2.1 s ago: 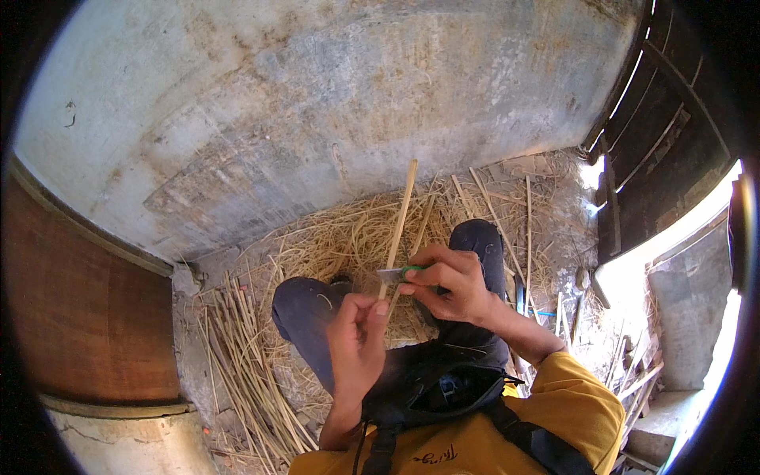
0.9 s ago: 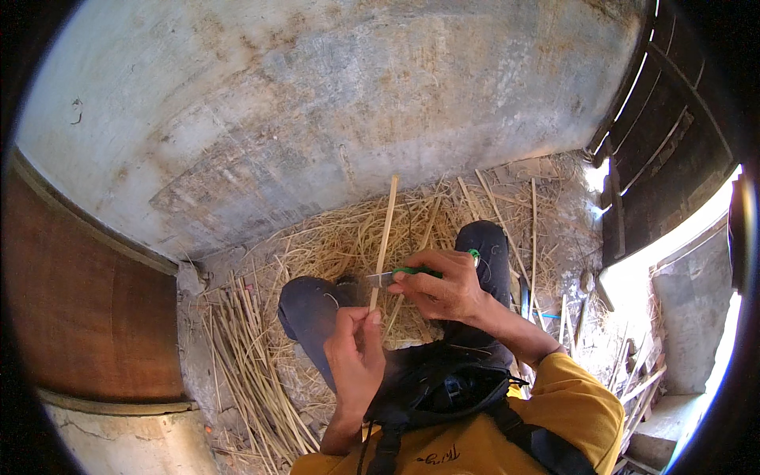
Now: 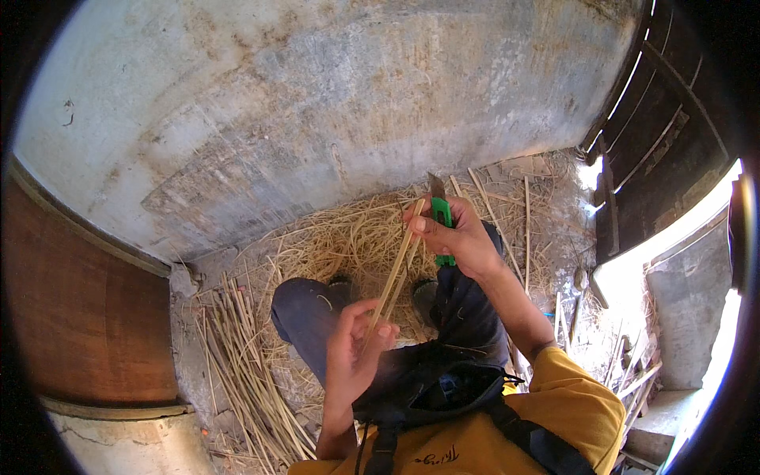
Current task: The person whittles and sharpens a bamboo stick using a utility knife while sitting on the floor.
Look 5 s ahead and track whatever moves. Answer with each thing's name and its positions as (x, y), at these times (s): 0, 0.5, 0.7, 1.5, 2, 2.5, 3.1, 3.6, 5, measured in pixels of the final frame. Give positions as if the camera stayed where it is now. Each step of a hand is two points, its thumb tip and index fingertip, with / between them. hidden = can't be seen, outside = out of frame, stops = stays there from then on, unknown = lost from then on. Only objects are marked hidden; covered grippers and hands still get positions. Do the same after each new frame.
thin bamboo stick: (398, 261) (409, 256) (411, 256) (393, 246) (393, 237) (396, 239) (389, 275) (404, 263) (371, 200)
green utility knife: (442, 217) (453, 216) (456, 216) (439, 220) (416, 276) (417, 274) (482, 162) (436, 223) (422, 217)
left hand: (384, 323)/(385, 310) (382, 312)/(388, 298) (382, 310)/(391, 299) (380, 303)/(382, 298) (384, 299)/(377, 294) (387, 305)/(379, 303) (374, 330)/(372, 331) (385, 318)/(384, 312) (342, 320)/(363, 320)
right hand: (412, 223)/(405, 216) (424, 217)/(427, 222) (427, 226)/(427, 220) (433, 227)/(433, 210) (401, 288)/(412, 267) (405, 283)/(416, 268) (473, 158)/(477, 159) (408, 234)/(399, 227) (415, 246)/(408, 201)

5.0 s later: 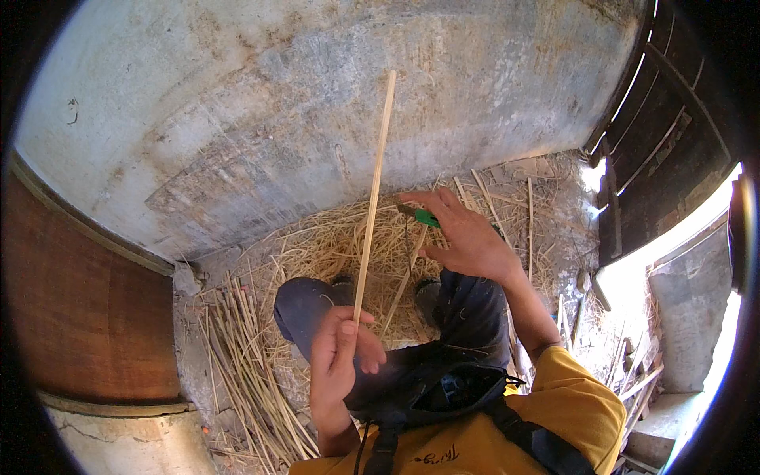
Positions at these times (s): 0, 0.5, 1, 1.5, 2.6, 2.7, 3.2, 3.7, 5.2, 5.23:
thin bamboo stick: (374, 199) (390, 190) (411, 191) (424, 190) (374, 183) (378, 186) (386, 186) (403, 215) (408, 203) (408, 203)
green utility knife: (425, 217) (430, 210) (437, 234) (444, 223) (405, 290) (407, 285) (412, 276) (436, 222) (419, 264) (419, 264)
left hand: (345, 319)/(366, 319) (364, 321)/(377, 319) (390, 321)/(392, 312) (377, 316)/(374, 309) (384, 317)/(381, 307) (386, 317)/(382, 308) (386, 323)/(382, 315) (396, 336)/(396, 331) (385, 298)/(379, 285) (385, 298)/(380, 285)
right hand: (418, 246)/(411, 201) (424, 225)/(421, 197) (400, 253)/(402, 237) (413, 236)/(410, 234) (394, 306)/(395, 281) (397, 302)/(398, 277) (398, 291)/(400, 265) (415, 232)/(415, 210) (404, 277)/(409, 250) (405, 276)/(409, 249)

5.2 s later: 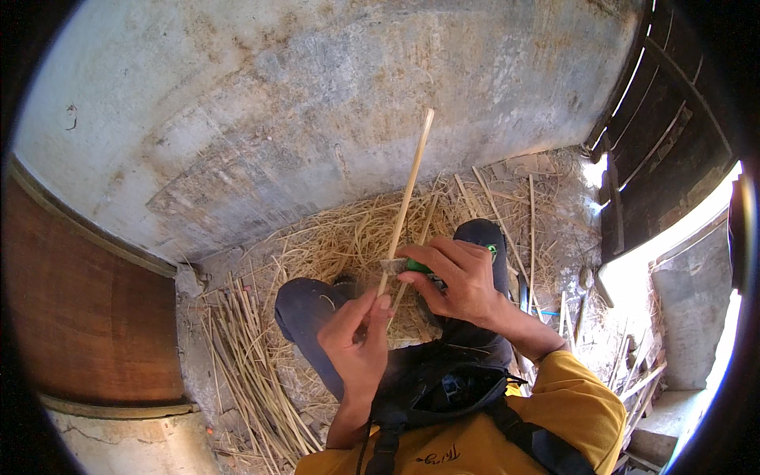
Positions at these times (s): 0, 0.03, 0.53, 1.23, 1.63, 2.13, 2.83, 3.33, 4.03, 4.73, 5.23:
thin bamboo stick: (405, 204) (405, 204) (405, 212) (416, 254) (395, 252) (403, 245) (391, 239) (390, 230) (393, 222) (391, 226) (395, 230)
green utility knife: (417, 266) (417, 266) (419, 262) (479, 171) (463, 195) (457, 203) (455, 186) (437, 234) (408, 279) (410, 271) (415, 264)
left hand: (383, 300)/(377, 286) (383, 300)/(378, 287) (379, 309)/(373, 293) (380, 333)/(377, 321) (376, 328)/(384, 320) (377, 306)/(374, 290) (372, 304)/(374, 292) (374, 300)/(372, 288) (377, 298)/(370, 293) (377, 301)/(371, 300) (379, 306)/(372, 306)
right hand: (402, 278)/(406, 251) (403, 278)/(406, 250) (404, 275)/(406, 248) (458, 173)/(462, 159) (441, 187)/(430, 174) (422, 205)/(416, 196) (437, 201)/(441, 163) (421, 250)/(419, 219) (399, 293)/(405, 279) (404, 290)/(409, 280) (406, 279)/(417, 273)

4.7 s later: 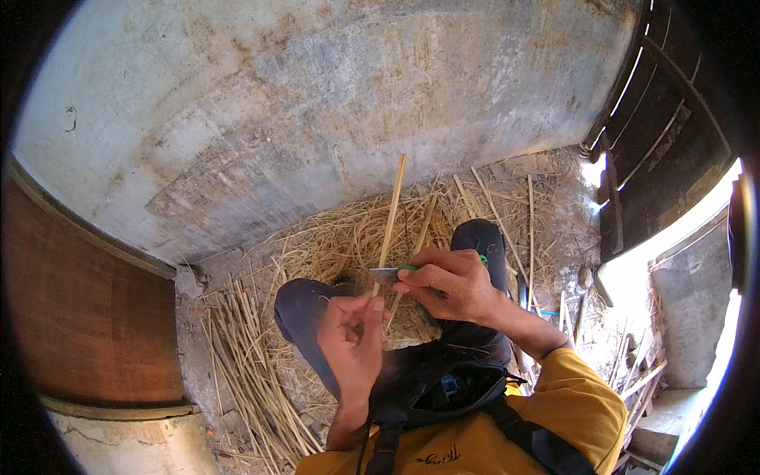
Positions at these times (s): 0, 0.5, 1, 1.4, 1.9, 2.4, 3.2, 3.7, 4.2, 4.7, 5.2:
thin bamboo stick: (389, 226) (393, 230) (385, 236) (383, 239) (377, 242) (362, 271) (409, 262) (406, 264) (410, 260) (421, 252) (412, 233)
green utility knife: (408, 271) (413, 264) (410, 262) (407, 261) (403, 259) (461, 173) (453, 214) (457, 216) (459, 225) (474, 218) (486, 209)
left hand: (376, 301)/(370, 300) (378, 306)/(371, 305) (374, 311)/(368, 309) (372, 313)/(366, 311) (368, 313)/(363, 312) (352, 332)/(352, 329) (381, 327)/(386, 320) (376, 327)/(382, 322) (384, 311)/(379, 296) (385, 306)/(381, 292) (372, 312)/(369, 303)
right hand: (403, 289)/(408, 280) (405, 279)/(416, 272) (399, 279)/(409, 270) (398, 276)/(408, 269) (395, 274)/(402, 266) (452, 174)/(457, 167) (419, 219)/(422, 216) (426, 217)/(423, 219) (426, 226)/(419, 223) (441, 212)/(428, 204) (454, 207)/(464, 179)

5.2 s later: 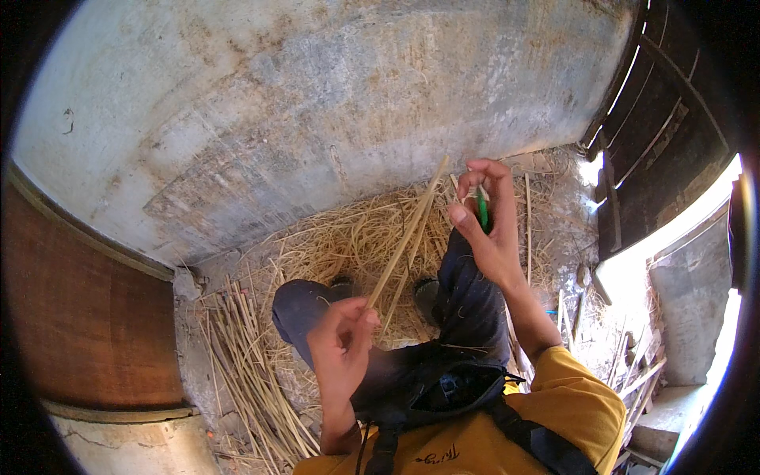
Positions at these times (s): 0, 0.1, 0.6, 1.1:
thin bamboo stick: (408, 233) (402, 228) (408, 219) (402, 219)
green utility knife: (482, 208) (466, 227) (418, 285) (417, 267)
right hand: (450, 206)/(459, 178) (445, 228)/(460, 203) (401, 292)/(411, 279) (405, 281)/(418, 271)

